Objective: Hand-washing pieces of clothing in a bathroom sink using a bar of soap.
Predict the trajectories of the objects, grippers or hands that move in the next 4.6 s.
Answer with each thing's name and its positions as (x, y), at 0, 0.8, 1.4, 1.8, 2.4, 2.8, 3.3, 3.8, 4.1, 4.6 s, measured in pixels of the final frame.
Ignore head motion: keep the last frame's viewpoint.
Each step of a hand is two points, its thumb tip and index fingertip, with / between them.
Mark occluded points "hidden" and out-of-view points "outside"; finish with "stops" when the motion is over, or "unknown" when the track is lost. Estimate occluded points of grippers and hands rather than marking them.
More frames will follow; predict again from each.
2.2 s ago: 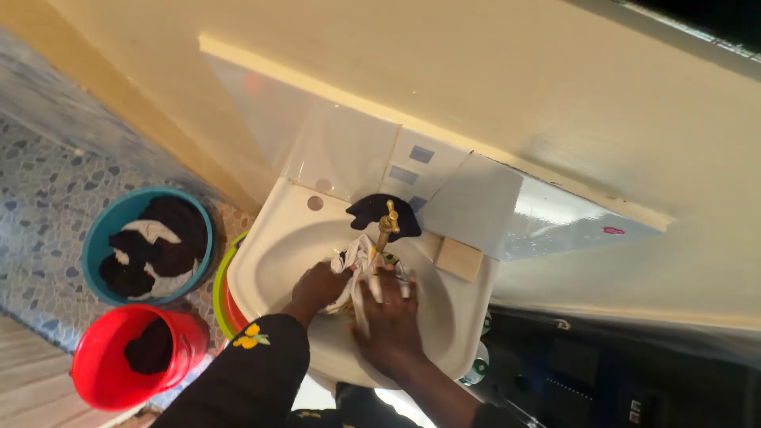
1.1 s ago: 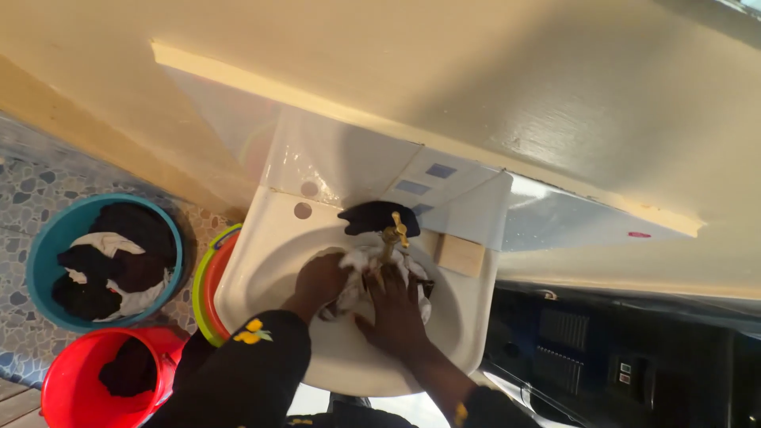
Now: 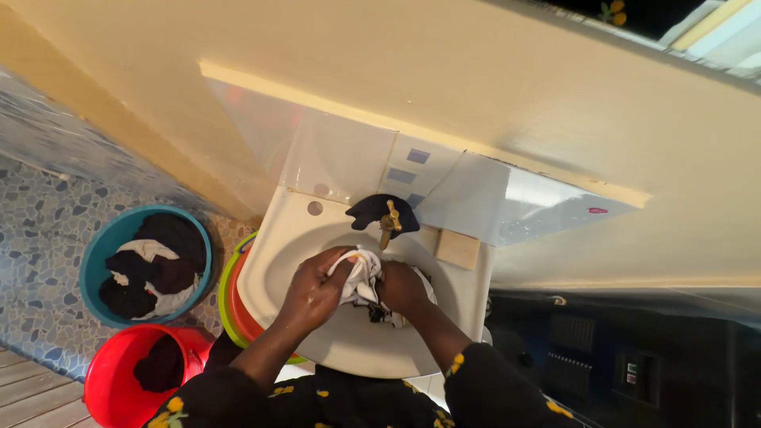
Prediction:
white garment with black and yellow stripes: (366, 283) (368, 280) (360, 280) (361, 296) (369, 305) (368, 315) (367, 303) (373, 302) (379, 302) (391, 285)
left hand: (353, 260)/(362, 254) (308, 274)/(305, 253) (335, 268)/(361, 264) (342, 311)/(347, 283) (360, 288)/(364, 288) (378, 311)/(378, 307) (350, 271)/(355, 268) (364, 295)/(355, 275) (385, 343)/(365, 277) (300, 260)/(302, 247)
right hand: (366, 283)/(377, 264) (411, 290)/(411, 270) (396, 285)/(392, 278) (398, 276)/(391, 276) (379, 310)/(369, 287) (385, 276)/(375, 277) (408, 284)/(413, 278) (405, 284)/(391, 274) (395, 279)/(394, 273) (476, 250)/(459, 241)

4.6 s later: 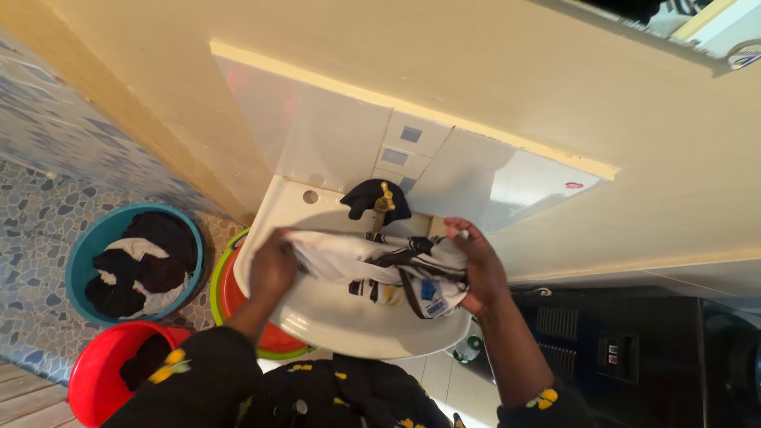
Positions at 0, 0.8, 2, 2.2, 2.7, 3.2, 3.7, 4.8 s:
white garment with black and yellow stripes: (383, 266) (370, 276) (381, 293) (381, 293) (387, 289) (387, 288) (380, 286) (369, 289)
left hand: (294, 248)/(296, 236) (347, 297)/(324, 275) (363, 269)/(367, 266) (358, 268)/(350, 263) (356, 298)/(355, 273) (381, 311)/(376, 295) (350, 280)/(346, 274) (361, 271)/(361, 270)
right hand: (461, 226)/(445, 221) (403, 277)/(388, 257) (401, 256)/(370, 253) (393, 266)/(375, 268) (425, 238)/(404, 247) (386, 262)/(377, 270) (406, 247)/(380, 252) (378, 262)/(370, 256)

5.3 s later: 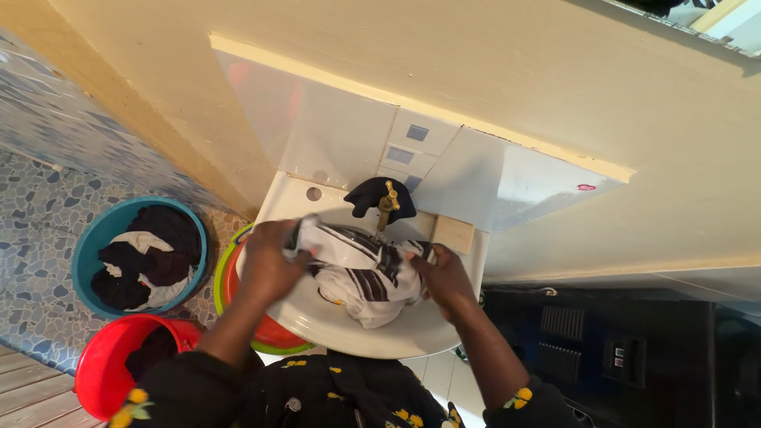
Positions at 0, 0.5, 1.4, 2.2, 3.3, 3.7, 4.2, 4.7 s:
white garment with black and yellow stripes: (366, 271) (358, 271) (362, 258) (352, 245) (353, 268) (365, 274) (351, 249) (365, 269)
left hand: (307, 238)/(294, 224) (350, 243)/(357, 240) (345, 252)/(343, 231) (329, 253)/(329, 244) (295, 237)/(288, 219) (290, 241)/(287, 255) (352, 246)/(368, 229) (346, 270)/(369, 249)
right hand: (408, 256)/(410, 254) (369, 296)/(382, 246) (351, 246)/(360, 238) (351, 254)/(360, 236) (405, 284)/(407, 267) (436, 290)/(421, 276) (373, 289)/(375, 265) (436, 259)/(434, 227)

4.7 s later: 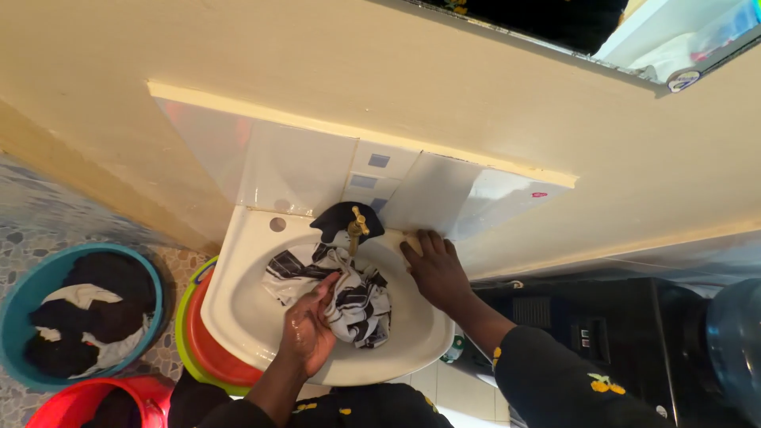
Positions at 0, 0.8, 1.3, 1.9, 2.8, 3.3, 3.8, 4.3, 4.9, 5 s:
white garment with black and yellow stripes: (341, 295) (312, 283) (334, 297) (342, 294) (350, 280) (364, 318) (358, 324) (355, 309) (363, 297) (367, 295)
beige bar of soap: (413, 245) (351, 289) (372, 294) (366, 309) (344, 311) (383, 262) (381, 302) (369, 299) (410, 265) (412, 260)
left hand: (322, 299)/(343, 273) (337, 305)/(350, 282) (364, 341)/(367, 300) (359, 294)/(382, 291) (335, 283)/(368, 277) (354, 293)/(362, 269) (350, 310)/(338, 270) (370, 324)/(353, 272) (413, 310)/(385, 264) (409, 302)/(387, 265)
right hand: (409, 272)/(404, 241) (339, 305)/(342, 284) (365, 308)/(360, 290) (382, 300)/(396, 278) (346, 321)/(364, 288) (379, 269)/(393, 251) (377, 298)/(390, 277) (362, 336)/(357, 298) (408, 279)/(438, 244) (404, 278)/(429, 241)

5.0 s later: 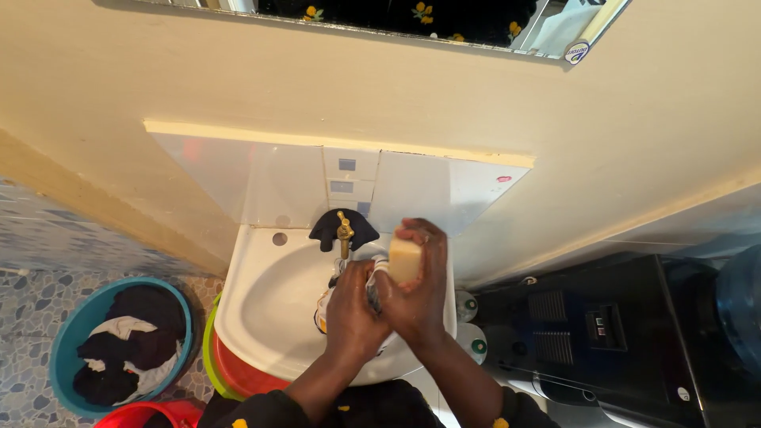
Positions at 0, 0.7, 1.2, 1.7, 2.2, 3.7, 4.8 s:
white garment with black and yellow stripes: (352, 291) (340, 309) (339, 323) (339, 314) (349, 315) (314, 270) (324, 275)
beige bar of soap: (404, 260) (388, 313) (362, 305) (380, 297) (383, 297) (303, 295) (319, 304)
left hand: (397, 297)/(373, 264) (297, 280)/(291, 278) (329, 318)/(304, 280) (305, 313)/(301, 307) (338, 341)/(334, 291) (278, 280)/(317, 264) (305, 306)/(323, 289)
right hand: (383, 272)/(399, 234) (393, 337)/(369, 304) (366, 332)/(350, 300) (383, 327)/(365, 288) (389, 320)/(371, 284) (299, 295)/(312, 262) (307, 303)/(321, 280)

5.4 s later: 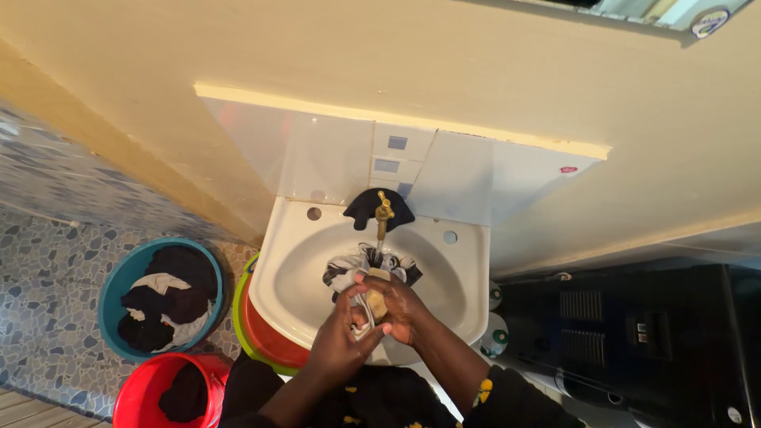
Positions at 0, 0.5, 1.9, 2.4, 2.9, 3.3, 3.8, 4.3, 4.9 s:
white garment with black and yellow stripes: (363, 283) (353, 295) (390, 290) (388, 287) (386, 289) (377, 299) (386, 288) (369, 276) (385, 290)
beige bar of soap: (376, 297) (370, 290) (454, 242) (461, 225) (469, 238) stops
left hand: (381, 323)/(364, 284) (348, 324)/(346, 283) (388, 336)/(414, 270) (385, 320)/(384, 262) (378, 322)/(378, 271) (357, 313)/(362, 289) (370, 282)/(380, 248) (357, 270)/(348, 235) (370, 302)/(356, 284)
right hand: (360, 275)/(359, 281) (355, 303)/(353, 278) (436, 254)/(449, 227) (454, 251)/(445, 232) (421, 252)/(418, 235) (386, 228)/(381, 234) (401, 235)/(399, 224) (371, 317)/(384, 286) (413, 264)/(410, 262)

